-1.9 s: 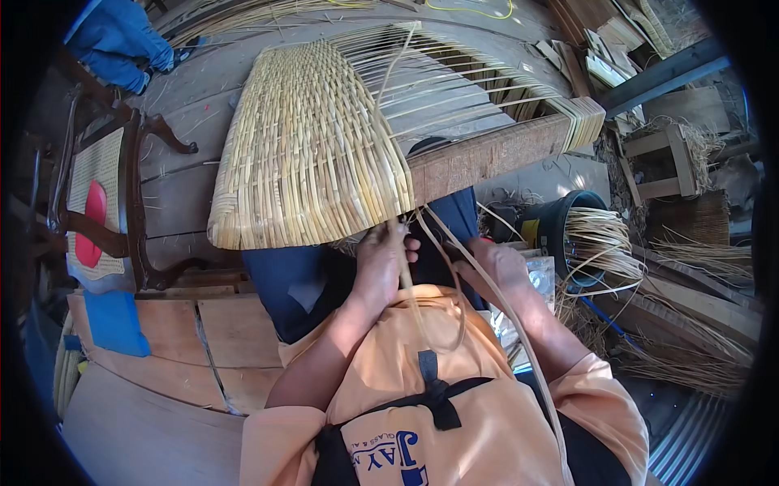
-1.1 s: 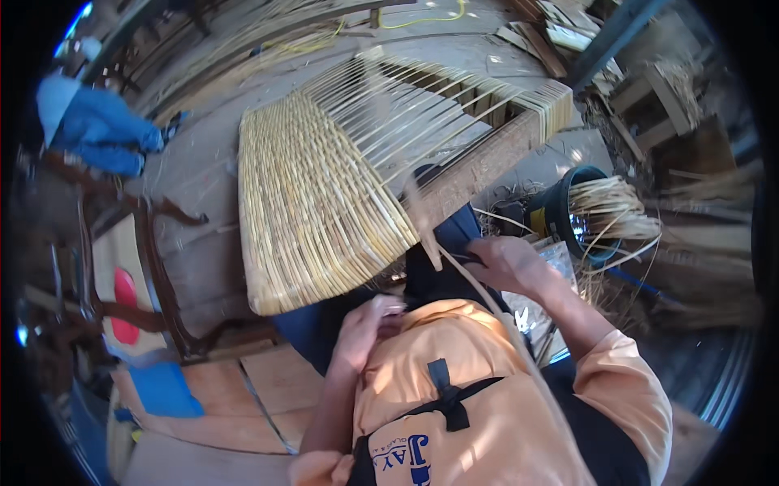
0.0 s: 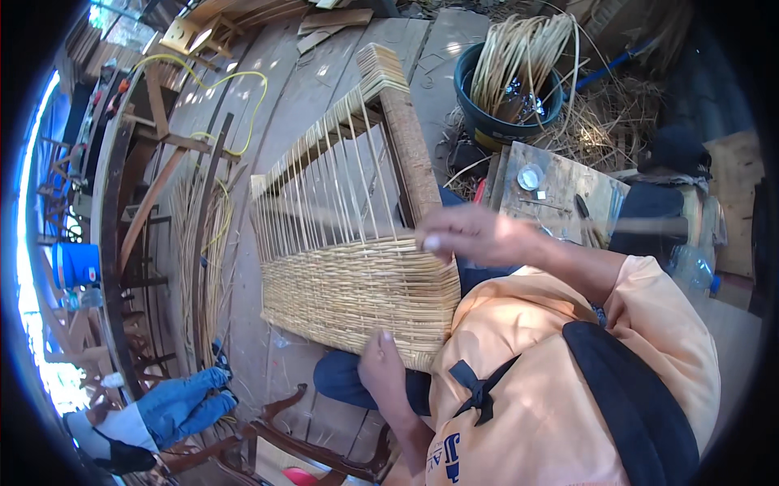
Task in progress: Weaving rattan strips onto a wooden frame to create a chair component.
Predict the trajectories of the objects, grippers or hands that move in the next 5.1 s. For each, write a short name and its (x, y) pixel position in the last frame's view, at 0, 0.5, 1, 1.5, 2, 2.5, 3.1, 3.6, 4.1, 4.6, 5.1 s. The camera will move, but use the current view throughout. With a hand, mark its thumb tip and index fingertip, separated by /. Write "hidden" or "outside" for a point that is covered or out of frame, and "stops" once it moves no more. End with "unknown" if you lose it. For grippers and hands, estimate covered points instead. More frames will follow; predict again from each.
long rattan weaving strip: (432, 249) (350, 140) (353, 258) (377, 252) (383, 151) (432, 208) (456, 220) (447, 212) (417, 215) (422, 215) (387, 217)
left hand: (393, 340)/(385, 332) (428, 255)/(408, 234) (242, 276)/(245, 261) (325, 246)/(320, 239) (502, 263)/(500, 255) (396, 198)/(362, 182) (425, 217)/(385, 198) (365, 210)/(364, 200) (351, 212)/(352, 210) (354, 208)/(357, 219) (327, 219)/(321, 223)
right hand: (425, 247)/(423, 251) (401, 165)/(390, 191) (439, 250)/(462, 253) (510, 249)/(515, 248) (412, 176)/(410, 182) (538, 248)/(514, 240) (597, 254)/(557, 244) (564, 229)/(544, 223) (517, 225)/(495, 218) (526, 222)/(505, 219) (443, 224)/(437, 215)

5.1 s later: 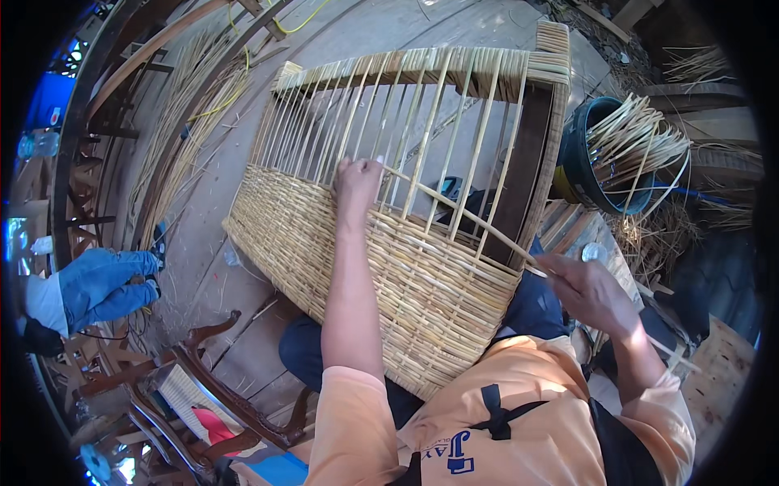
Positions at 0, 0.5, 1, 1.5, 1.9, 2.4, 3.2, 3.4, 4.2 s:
wooden chair frame with woven rattan: (396, 216) (396, 216) (396, 216) (396, 216) (396, 216) (396, 216) (396, 216) (396, 216) (423, 203)
long rattan weaving strip: (463, 211) (445, 199) (423, 184) (396, 188) (394, 181) (397, 197) (368, 221) (409, 212) (417, 209)
left hand: (377, 162)/(362, 159) (359, 149)/(349, 154) (335, 133)/(336, 133) (312, 147)/(315, 154) (323, 138)/(326, 145) (309, 149)/(314, 153) (271, 185)/(273, 186) (362, 178)/(359, 166) (493, 264)/(479, 268)
right hand: (552, 284)/(543, 265) (551, 281)/(553, 276) (516, 258)/(524, 252) (571, 295)/(565, 293) (555, 284)/(552, 287) (559, 304)/(560, 293) (532, 295)/(539, 261) (538, 316)/(542, 289) (504, 298)/(515, 256)

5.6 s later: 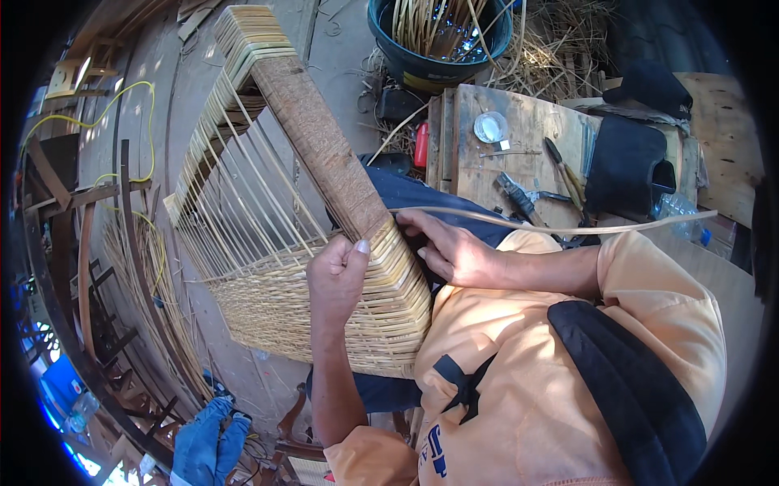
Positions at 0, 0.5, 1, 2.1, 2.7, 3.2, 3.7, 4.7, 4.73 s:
wooden chair frame with woven rattan: (298, 231) (288, 253) (308, 232) (301, 228) stops
long rattan weaving strip: (286, 258) (264, 262) (300, 236) (283, 259) (282, 257) (281, 254) (272, 266) stops
knife with taped handle: (517, 197) (517, 197) (517, 197) (522, 194) (536, 171) stops
claw hammer with black grip: (554, 197) hidden hidden hidden (543, 214) (543, 212) (543, 214) (563, 211) (563, 211)
left hand: (362, 244)/(353, 269) (362, 245)/(354, 254) (241, 249)/(242, 260) (222, 267)/(228, 272) (224, 265)/(230, 272) (223, 265)/(230, 272) (222, 268)/(226, 273) (223, 273)/(229, 279) (223, 273)/(229, 279)
right hand: (425, 253)/(403, 213) (412, 275)/(380, 230) (423, 277)/(390, 230) (529, 208)/(533, 203) (543, 246)/(546, 235) (545, 246)/(544, 234) (548, 241)/(552, 233) (535, 228)/(532, 224) (540, 220)/(538, 216)

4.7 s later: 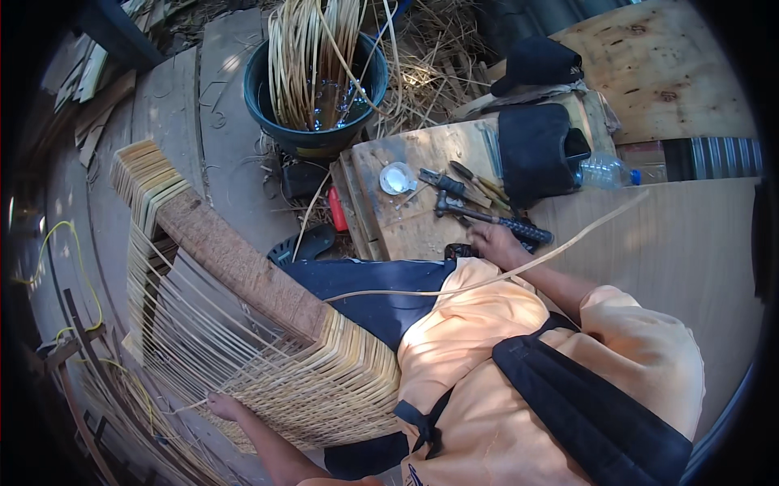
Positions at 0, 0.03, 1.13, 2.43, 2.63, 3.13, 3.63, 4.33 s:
wooden chair frame with woven rattan: (250, 328) (250, 328) (250, 328) (250, 328) (250, 328) (250, 328) (260, 359) (248, 370)
long rattan weaving strip: (250, 374) (251, 373) (249, 359) (228, 363) (227, 367) (227, 365) (231, 384) (231, 384)
knife with taped handle: (453, 187) (453, 187) (329, 296) (209, 311) (227, 334) (236, 360) (230, 283) (279, 300)
left hand: (208, 393)/(216, 396) (208, 393)/(216, 396) (209, 391)/(220, 396) (209, 382)/(220, 380) (212, 381)/(222, 380) (215, 380)/(223, 382) (249, 385)/(237, 377) (269, 372)/(257, 364)
right hand: (472, 245)/(468, 242) (474, 237)/(470, 233) (351, 400)/(344, 381) (227, 393)/(241, 387) (229, 399)/(241, 391) (232, 403)/(249, 395) (243, 375)/(256, 370) (292, 374)/(307, 371)

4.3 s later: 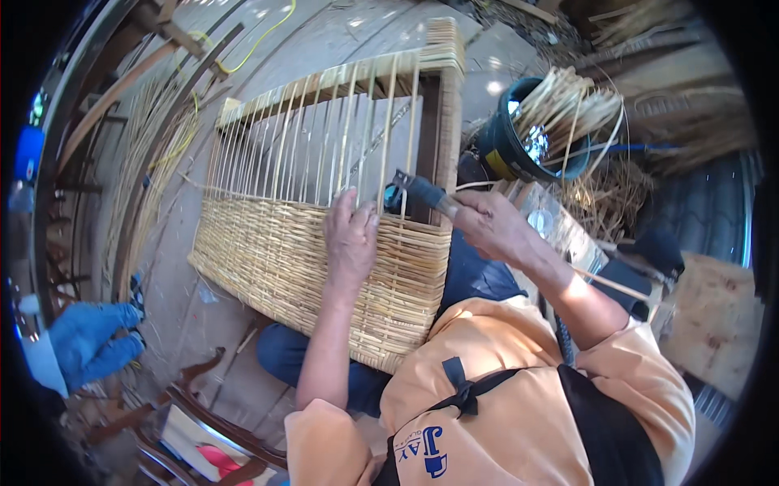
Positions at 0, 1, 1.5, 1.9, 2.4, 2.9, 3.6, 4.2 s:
wooden chair frame with woven rattan: (335, 207) (354, 207) (354, 205) (391, 210) (401, 217) (383, 236) (389, 226) (380, 221)
knife with taped handle: (427, 193) (481, 228) (486, 246) (567, 284) (546, 295) hidden hidden hidden
left hand: (369, 216)/(367, 203) (397, 224)/(394, 219) (396, 227)/(393, 222) (429, 239)/(417, 225) (415, 251)/(407, 255) (350, 246)/(360, 253) (412, 282)/(405, 272) (425, 307)/(425, 301)
right hand: (454, 207)/(451, 221) (483, 238)/(476, 233) (495, 265)/(486, 258) (569, 296)/(559, 297) (548, 294)/(552, 294) (535, 230)/(534, 229) (549, 214)/(549, 212) (530, 227)/(533, 222)

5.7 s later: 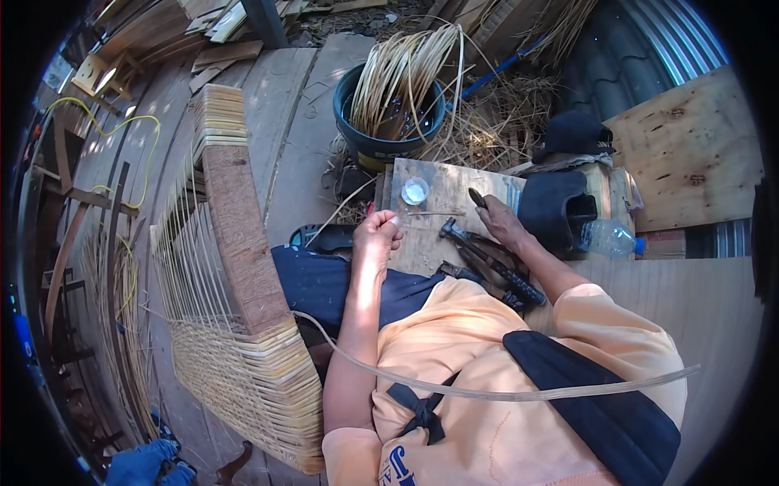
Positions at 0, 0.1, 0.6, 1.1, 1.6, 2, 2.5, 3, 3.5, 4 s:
pliers with yellowish handles: (486, 208) (476, 210) (425, 237) (425, 235) (426, 234) (427, 241) (468, 221) (487, 233) stops
small silvery strip of staples: (397, 220) (396, 222) (389, 227) (391, 227) (391, 227) (398, 231) (403, 230) (417, 235) hidden hidden
short thin stick: (435, 214) (435, 214) (435, 214) (435, 214) (435, 214) (435, 214) (435, 214) (432, 214) (429, 214) (309, 234)
left hand: (397, 218)/(398, 217) (396, 218)/(397, 217) (386, 220)/(390, 220) (387, 220)/(391, 221) (389, 222)/(393, 222) (394, 224)/(400, 226) (401, 224)/(405, 228) (415, 235)/(416, 238) (432, 247)/(424, 246) (247, 460)/(244, 445)
right hand: (481, 212)/(486, 210) (473, 221)/(470, 215) (441, 250)/(436, 239) (442, 246)/(433, 233) (435, 243)/(435, 237) (433, 260)/(440, 257) (477, 235)/(480, 233) (421, 229)/(417, 232) (437, 198)/(434, 202) (310, 201)/(309, 205)

